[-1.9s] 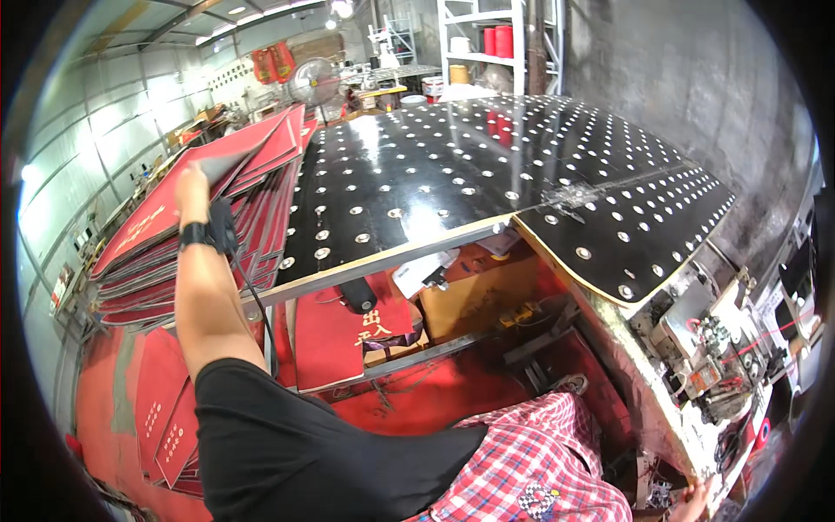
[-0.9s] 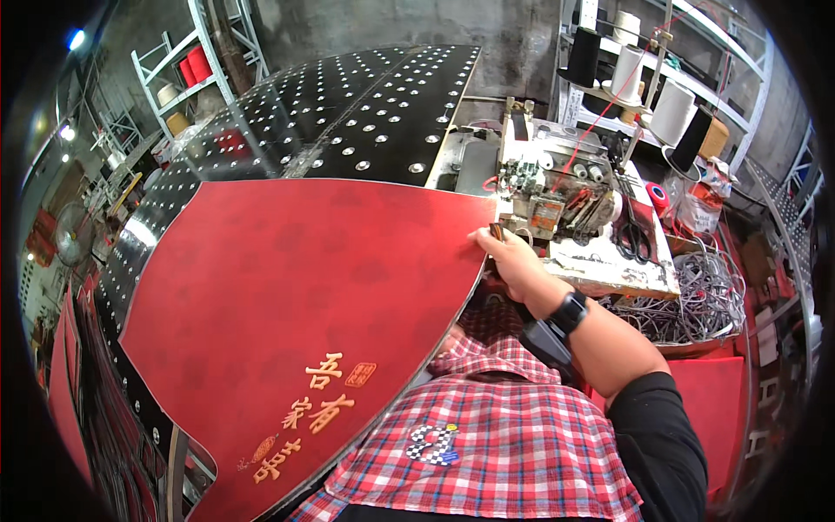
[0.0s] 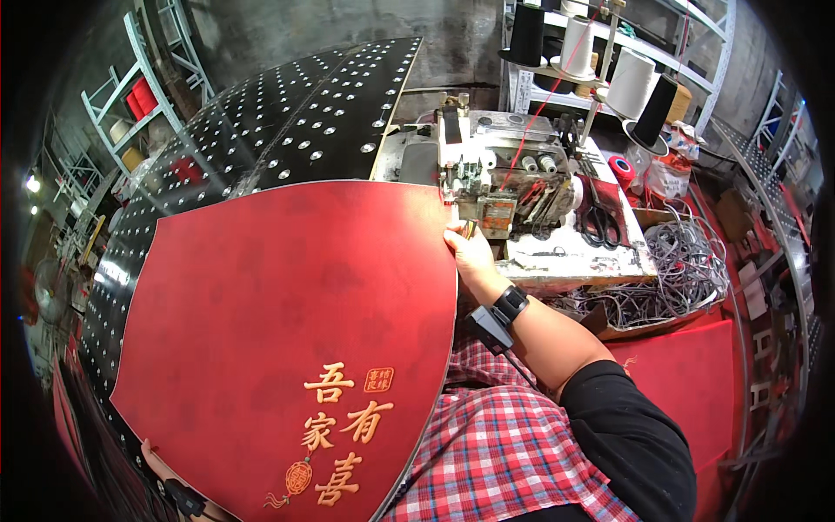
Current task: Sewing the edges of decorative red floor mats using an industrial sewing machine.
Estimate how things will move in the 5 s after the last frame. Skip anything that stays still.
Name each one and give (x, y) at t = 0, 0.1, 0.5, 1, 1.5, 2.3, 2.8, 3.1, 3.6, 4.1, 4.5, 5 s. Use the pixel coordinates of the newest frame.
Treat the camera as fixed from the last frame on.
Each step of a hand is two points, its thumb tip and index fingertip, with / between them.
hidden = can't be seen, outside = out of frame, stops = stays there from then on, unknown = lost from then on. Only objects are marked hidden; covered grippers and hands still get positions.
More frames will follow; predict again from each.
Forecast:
red floor mat with gold characters: (280, 313) (286, 301) (306, 271) (303, 229) (321, 187) (321, 151) (285, 176) (257, 216) (283, 289) (288, 287) (287, 265) (279, 215)
small thread snips: (468, 230) (468, 232) (456, 269) (460, 272) (460, 271) (494, 261) (463, 239) (436, 205) (464, 231) (455, 269) (455, 303) (461, 284)
left hand: (151, 412)/(158, 405) (151, 411)/(160, 404) (158, 383)/(174, 378) (160, 324)/(169, 322) (173, 266)/(177, 265) (200, 212)/(203, 225) (157, 270)/(154, 262) (93, 349)/(71, 319) (111, 284)/(126, 290) (137, 404)/(151, 395) (153, 381)/(169, 363) (164, 323)/(180, 299)
right hand: (444, 233)/(449, 231) (444, 235)/(452, 235) (440, 269)/(434, 269) (443, 273)/(437, 281) (443, 272)/(445, 285) (477, 262)/(481, 279) (446, 234)/(438, 223) (423, 207)/(414, 207) (443, 236)/(439, 226) (437, 277)/(429, 270) (435, 317)/(428, 312) (440, 296)/(432, 296)

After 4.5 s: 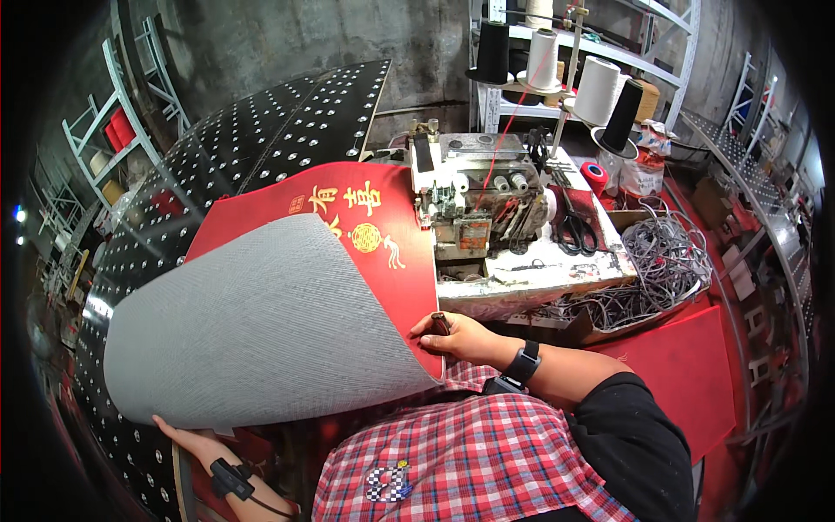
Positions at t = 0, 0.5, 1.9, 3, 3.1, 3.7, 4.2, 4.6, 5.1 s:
red floor mat with gold characters: (274, 300) (265, 251) (318, 249) (333, 178) (329, 171) (270, 200) (257, 331) (268, 321) (276, 340)
small thread snips: (440, 324) (444, 305) (446, 310) (475, 279) (479, 277) (441, 264) (432, 241) (439, 252) (437, 261)
left hand: (152, 419)/(166, 401) (158, 361)/(171, 337) (162, 349)/(170, 340) (201, 242)/(201, 248) (205, 236)/(205, 244) (155, 290)/(168, 291) (177, 469)/(129, 406) (108, 413)/(108, 396) (166, 440)/(178, 441)
right hand: (421, 339)/(414, 335) (425, 319)/(416, 319) (428, 326)/(418, 315) (459, 277)/(461, 281) (461, 277)/(462, 282) (423, 264)/(417, 248) (410, 250)/(405, 239) (420, 263)/(413, 249) (424, 272)/(417, 266)

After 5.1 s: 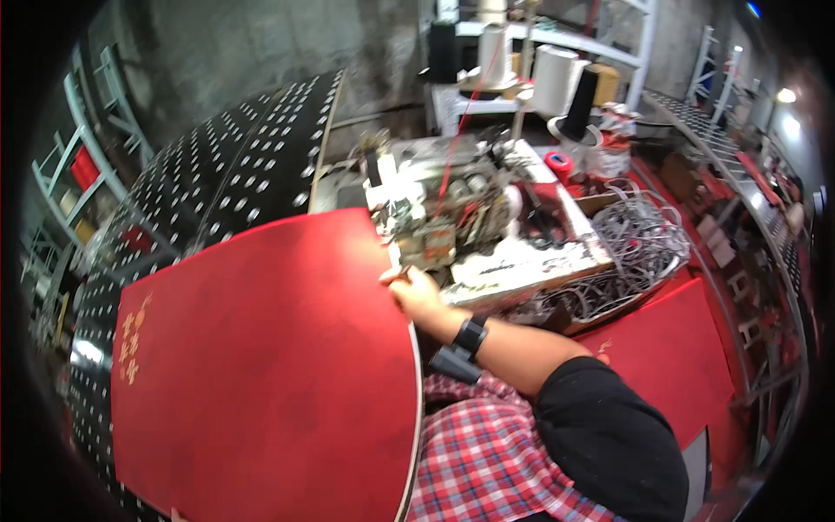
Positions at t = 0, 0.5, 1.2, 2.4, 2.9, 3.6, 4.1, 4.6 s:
red floor mat with gold characters: (254, 372) (268, 327) (266, 265) (265, 204) (233, 244) (232, 355) (241, 370) (242, 337)
small thread snips: (403, 274) (411, 307) (419, 312) (453, 277) (410, 272) (402, 279) (411, 295) (410, 318)
left hand: (168, 482)/(179, 481) (156, 428)/(164, 425) (144, 355)/(148, 354) (148, 296)/(153, 312) (118, 348)/(113, 349) (71, 342)/(86, 332) (145, 518)/(154, 506) (145, 475)/(156, 459)
right hand: (391, 287)/(383, 282) (395, 317)/(384, 312) (401, 320)/(391, 321) (435, 276)/(430, 280) (390, 272)/(383, 260) (386, 295)/(380, 292) (394, 309)/(388, 306) (395, 332)/(385, 333)

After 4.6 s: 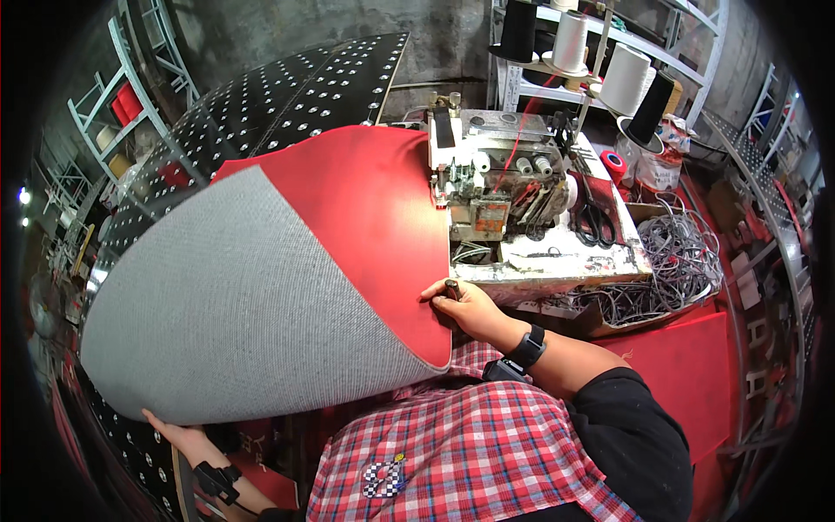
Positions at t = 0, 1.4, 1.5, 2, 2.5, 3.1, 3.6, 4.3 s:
red floor mat with gold characters: (274, 281) (331, 246) (330, 239) (335, 193) (340, 157) (313, 139) (285, 143) (300, 145)
small thread snips: (451, 288) (476, 276) (491, 263) (460, 247) (580, 233) (638, 219) (458, 212) (406, 191)
gray trimmed edge strip: (470, 251) (470, 251) (470, 251) (474, 232) (523, 236) hidden hidden hidden
left hand: (142, 411)/(157, 394) (158, 368)/(163, 358) (166, 361)/(171, 351) (176, 288)/(180, 282) (194, 232)/(195, 227) (190, 215)/(188, 219) (349, 196)/(350, 169) (393, 180)/(402, 161)
right hand: (434, 300)/(424, 299) (456, 282)/(448, 273) (467, 269)/(463, 263) (447, 255)/(447, 259) (571, 231)/(571, 230) (630, 213)/(631, 222) (463, 208)/(458, 214) (411, 180)/(402, 203)

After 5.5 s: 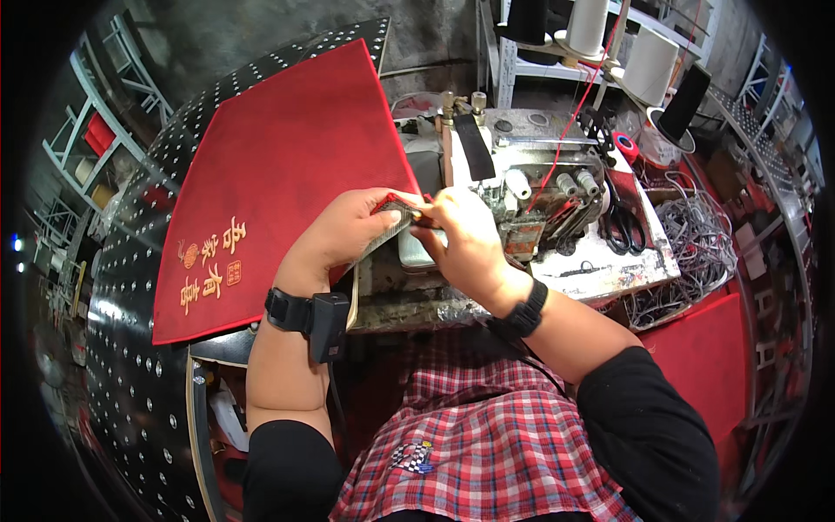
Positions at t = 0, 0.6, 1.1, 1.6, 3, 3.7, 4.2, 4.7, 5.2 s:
red floor mat with gold characters: (280, 176) (210, 365) (344, 410) hidden (685, 392) (697, 370) stops
small thread snips: (425, 213) (385, 208) (484, 132) (773, 378) (644, 444) hidden hidden hidden hidden
left hand: (397, 217)/(415, 206) (353, 469)/(368, 436) (234, 456)/(230, 453) outside (540, 360)/(542, 343) (279, 482)/(278, 475) (187, 485)/(181, 479) unknown
right hand: (421, 228)/(429, 212) (362, 236)/(368, 231) (480, 182)/(482, 149) (771, 354)/(781, 341) (644, 445)/(642, 443) (544, 287)/(549, 285) (559, 300)/(562, 294) (570, 327)/(573, 318) (513, 340)/(522, 347)

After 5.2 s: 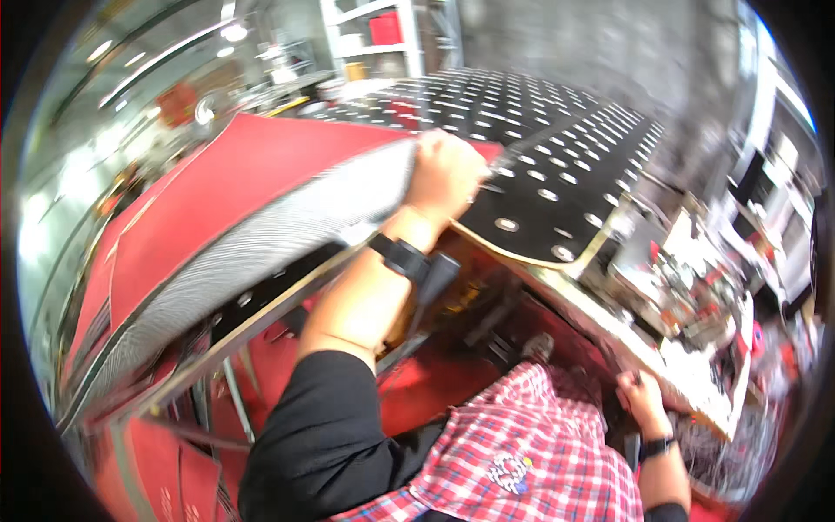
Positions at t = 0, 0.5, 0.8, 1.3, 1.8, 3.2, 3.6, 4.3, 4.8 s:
red floor mat with gold characters: (241, 202) (459, 272) (483, 282) (508, 272) (531, 270) (546, 196) (553, 173) (567, 193) (562, 247)
small thread snips: hidden (631, 312) (639, 311) (645, 312) (618, 347) (648, 341) (648, 341) (645, 290) (652, 292)
left hand: (480, 173)/(474, 171) (562, 373)/(580, 365) (330, 323)/(327, 301) (277, 303)/(269, 291) (314, 266)/(307, 251) (422, 158)/(425, 164) (431, 149)/(434, 155) (338, 165)/(339, 151) (513, 114)/(518, 105)
right hand: (623, 382)/(623, 393) (620, 309)/(608, 316) (627, 303)/(618, 299) (636, 303)/(623, 307) (608, 342)/(600, 362) (645, 331)/(630, 356) (641, 331)/(631, 355) (639, 283)/(634, 268) (633, 291)/(632, 279)

